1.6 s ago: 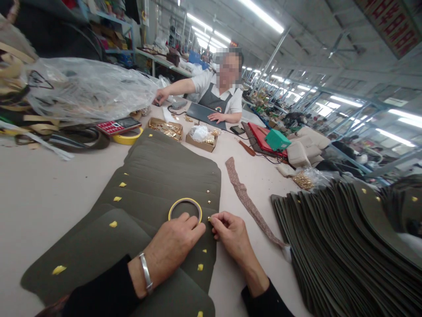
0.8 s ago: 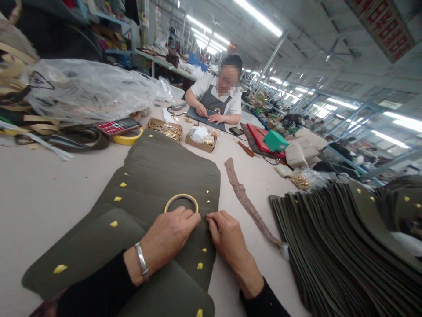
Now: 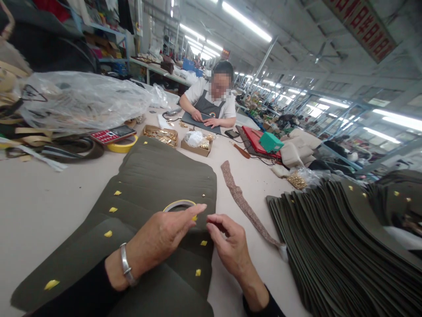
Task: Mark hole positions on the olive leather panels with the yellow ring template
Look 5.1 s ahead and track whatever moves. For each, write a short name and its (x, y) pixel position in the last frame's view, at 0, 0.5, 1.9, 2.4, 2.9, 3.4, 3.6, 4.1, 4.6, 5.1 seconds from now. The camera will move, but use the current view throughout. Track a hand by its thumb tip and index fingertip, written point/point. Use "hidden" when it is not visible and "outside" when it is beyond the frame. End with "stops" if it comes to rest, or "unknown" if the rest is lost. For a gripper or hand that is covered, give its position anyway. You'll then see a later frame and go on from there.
yellow tape roll (ring): (180, 212) (188, 217) (175, 215) (176, 215) (175, 216) (172, 210) (174, 204) (192, 202) (188, 202) (184, 203)
fanned olive leather panels: (149, 204) (149, 204) (149, 204) (149, 204) (149, 204) (147, 198) (147, 196) (150, 191) stops
left hand: (192, 222)/(202, 208) (199, 233)/(209, 222) (189, 227)/(190, 234) (190, 227)/(191, 233) (189, 227)/(190, 234) (186, 218)/(187, 226) (185, 214)/(191, 214) (201, 214)/(215, 194) (198, 215)/(208, 202) (194, 216)/(197, 219)
right hand: (211, 226)/(206, 221) (208, 235)/(201, 238) (206, 236)/(206, 242) (205, 237)/(201, 244) (208, 243)/(200, 246) (203, 237)/(200, 241) (204, 238)/(200, 242) (218, 221)/(212, 214) (207, 217)/(201, 216) (209, 217)/(203, 221)

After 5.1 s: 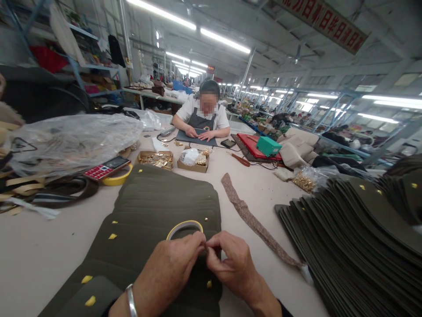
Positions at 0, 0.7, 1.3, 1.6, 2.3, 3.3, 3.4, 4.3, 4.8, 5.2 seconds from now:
yellow tape roll (ring): (185, 235) (188, 232) (181, 230) (170, 219) (174, 219) (184, 231) (183, 232) (177, 238) stops
fanned olive leather panels: (145, 228) (145, 228) (145, 228) (145, 228) (144, 232) (141, 239) (141, 239) (141, 239) (141, 239) (138, 244)
left hand: (198, 249)/(201, 252) (201, 249)/(206, 254) (192, 245)/(196, 248) (182, 230)/(186, 232) (184, 233)/(192, 231) (197, 245)/(200, 250) (197, 245)/(199, 253) (191, 252)/(195, 255) stops
right hand: (214, 248)/(208, 255) (216, 235)/(218, 241) (212, 240)/(209, 245) (215, 239)/(212, 240) (209, 251)/(205, 256) (212, 245)/(207, 251) (209, 244)/(207, 250) (211, 256)/(208, 265) (212, 253)/(210, 259) (209, 253)/(206, 260)

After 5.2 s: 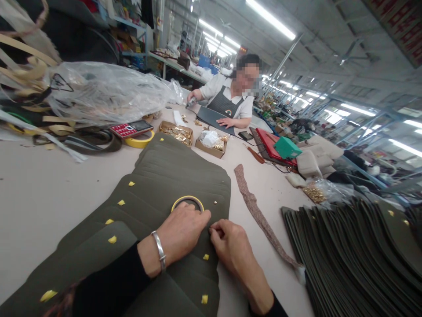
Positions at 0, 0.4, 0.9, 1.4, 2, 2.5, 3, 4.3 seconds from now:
yellow tape roll (ring): (187, 210) (197, 205) (200, 208) (200, 201) (191, 198) (191, 196) (186, 190) (198, 205)
fanned olive leather panels: (158, 205) (165, 196) (165, 196) (165, 196) (165, 196) (165, 196) (163, 198) (178, 184)
left hand: (202, 223)/(202, 227) (208, 218)/(215, 216) (210, 222)/(221, 211) (210, 215)/(211, 226) (198, 214)/(202, 219) (198, 210)/(202, 215) (196, 199)/(199, 204) (208, 219)/(209, 226)
right hand: (215, 231)/(211, 236) (218, 229)/(213, 235) (222, 224)/(217, 226) (217, 212)/(216, 217) (219, 214)/(215, 219) (222, 213)/(217, 216) (217, 224)/(213, 229) (222, 214)/(221, 217)

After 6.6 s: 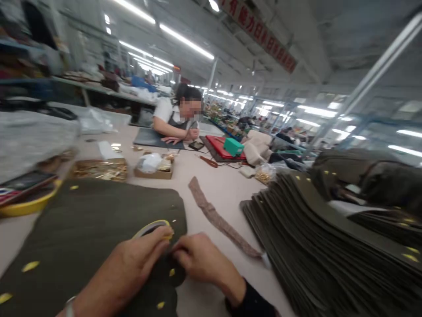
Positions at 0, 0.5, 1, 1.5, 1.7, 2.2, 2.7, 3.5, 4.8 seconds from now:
yellow tape roll (ring): hidden (142, 239) (138, 240) (136, 238) (136, 239) (130, 234) (124, 233) (123, 233) (110, 273)
fanned olive leather panels: (86, 244) (86, 244) (86, 244) (86, 244) (86, 244) (86, 244) (65, 275) (64, 276) (66, 279)
right hand: (174, 258)/(164, 262) (170, 245)/(161, 249) (170, 241)/(165, 247) (171, 237)/(170, 241) (169, 238)/(165, 243) (172, 237)/(168, 240) (169, 247)/(166, 249) (164, 254)/(165, 235) (160, 313)/(153, 275)

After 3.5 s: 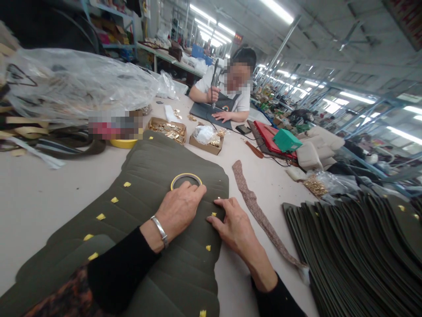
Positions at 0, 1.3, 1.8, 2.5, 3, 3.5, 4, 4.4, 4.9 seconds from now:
yellow tape roll (ring): (187, 187) (177, 212) (176, 226) (177, 233) (183, 240) (195, 205) stops
left hand: (198, 196)/(201, 199) (188, 231)/(192, 234) (192, 244)/(191, 252) (170, 300)/(195, 261) (195, 269)/(197, 271) (207, 214)/(221, 199) (205, 216)/(219, 203) (207, 214)/(207, 219) (202, 224)/(206, 230)
right hand: (212, 218)/(215, 203) (207, 262)/(204, 230) (208, 251)/(203, 222) (211, 239)/(204, 220) (220, 226)/(207, 220) (221, 213)/(213, 210) (221, 218)/(214, 216) (221, 217)/(215, 220) (222, 226)/(224, 232)

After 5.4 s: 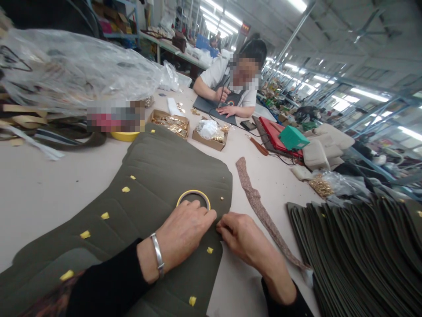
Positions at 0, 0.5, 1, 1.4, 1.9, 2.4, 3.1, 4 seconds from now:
yellow tape roll (ring): (193, 204) (192, 204) (191, 205) (199, 200) (201, 201) (196, 198) (195, 200) (180, 177)
left hand: (204, 222)/(207, 228) (203, 222)/(206, 227) (208, 219)/(207, 225) (211, 213)/(220, 207) (212, 216)/(224, 200) (208, 212)/(210, 223) (203, 217)/(208, 222) (193, 189)/(197, 192)
right hand: (224, 228)/(223, 237) (225, 227)/(222, 230) (224, 226)/(219, 232) (223, 228)/(216, 232) (225, 217)/(217, 218) (221, 213)/(218, 217) (222, 201)/(219, 206) (223, 202)/(218, 202)

